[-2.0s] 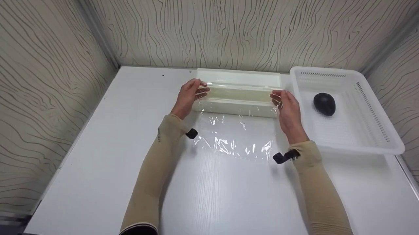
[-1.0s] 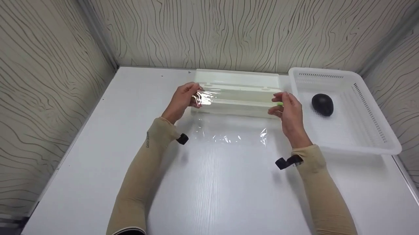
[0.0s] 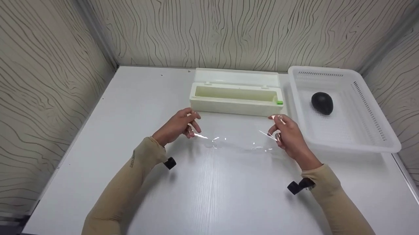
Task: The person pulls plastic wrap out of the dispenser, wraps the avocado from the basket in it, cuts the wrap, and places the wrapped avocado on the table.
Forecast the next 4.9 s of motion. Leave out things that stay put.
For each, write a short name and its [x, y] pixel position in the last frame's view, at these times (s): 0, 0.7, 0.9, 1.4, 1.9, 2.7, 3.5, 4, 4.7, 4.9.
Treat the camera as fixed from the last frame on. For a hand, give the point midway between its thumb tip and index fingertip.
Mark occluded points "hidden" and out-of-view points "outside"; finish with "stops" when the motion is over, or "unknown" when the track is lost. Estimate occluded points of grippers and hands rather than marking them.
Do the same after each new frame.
clear plastic wrap sheet: [236, 127] [234, 136] [235, 141] [235, 147] [236, 141] stops
left hand: [204, 124] [204, 160] [203, 163] [196, 173] [193, 132] [200, 100] [201, 96] stops
right hand: [276, 123] [271, 164] [275, 171] [276, 179] [279, 143] [281, 116] [280, 110] [274, 110] [327, 85] [332, 86]

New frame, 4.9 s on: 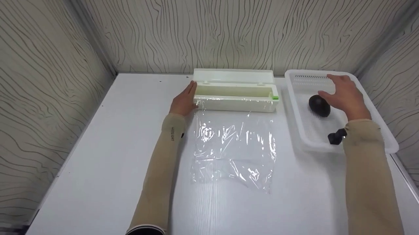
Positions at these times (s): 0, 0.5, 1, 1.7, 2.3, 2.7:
dark avocado: [319, 106] [319, 106] [319, 105] [319, 107] [319, 94] [311, 88]
right hand: [328, 89] [326, 96] [319, 106] [321, 110] [321, 97] [312, 92]

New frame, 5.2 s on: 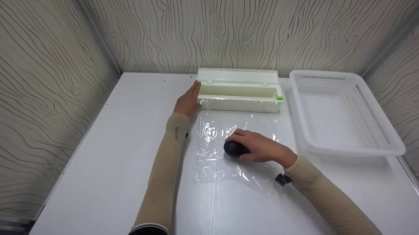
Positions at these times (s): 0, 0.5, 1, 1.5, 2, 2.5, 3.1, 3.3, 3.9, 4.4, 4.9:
left hand: [206, 100] [206, 100] [206, 100] [206, 100] [206, 100] [206, 100] [203, 99] [202, 104] [202, 182] [199, 178] [198, 170]
right hand: [238, 156] [238, 159] [238, 158] [238, 157] [238, 156] [240, 155] [256, 154] [266, 163] [273, 193] [279, 191] [280, 185]

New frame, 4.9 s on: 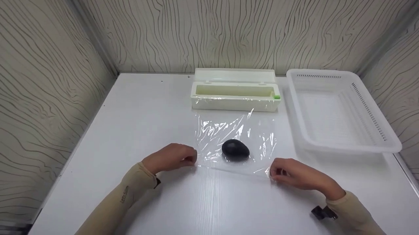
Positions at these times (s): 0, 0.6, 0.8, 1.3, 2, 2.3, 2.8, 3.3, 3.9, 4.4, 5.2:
clear plastic wrap sheet: [235, 142] [235, 134] [235, 132] [236, 130] stops
left hand: [197, 171] [200, 154] [201, 149] [201, 140] [203, 140] [203, 143] [204, 142] [208, 141] [205, 108] [203, 101] [204, 99]
right hand: [278, 184] [279, 162] [277, 154] [276, 145] [271, 148] [270, 150] [272, 151] [257, 144] [239, 152] stops

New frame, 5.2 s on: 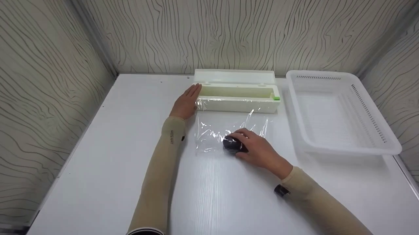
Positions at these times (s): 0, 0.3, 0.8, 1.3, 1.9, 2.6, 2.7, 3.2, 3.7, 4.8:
clear plastic wrap sheet: [234, 129] [234, 128] [234, 127] [234, 126] [234, 124] [234, 123] [234, 123] [234, 121] stops
dark avocado: [235, 144] [235, 143] [236, 147] [236, 145] [236, 143] [236, 141] [236, 140] [236, 138] [236, 137] [236, 135]
left hand: [203, 101] [205, 101] [236, 154] [234, 149] [237, 148] [236, 146] [236, 146] [238, 143] [236, 143] [238, 140]
right hand: [237, 150] [238, 150] [243, 153] [244, 153] [244, 150] [244, 147] [243, 147] [244, 145] [243, 145] [243, 141]

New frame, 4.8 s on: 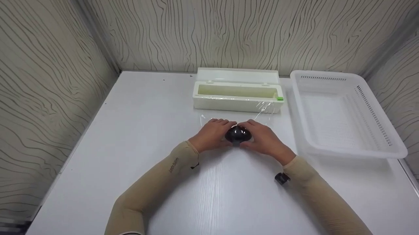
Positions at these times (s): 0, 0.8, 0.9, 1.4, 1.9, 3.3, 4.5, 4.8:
dark avocado: [238, 134] [238, 130] [238, 130] [238, 128] [239, 127] [238, 122] stops
left hand: [240, 139] [239, 136] [239, 136] [238, 132] [240, 131] [241, 127] [235, 113] [220, 100]
right hand: [245, 141] [245, 137] [245, 137] [245, 136] [245, 133] [246, 129] stops

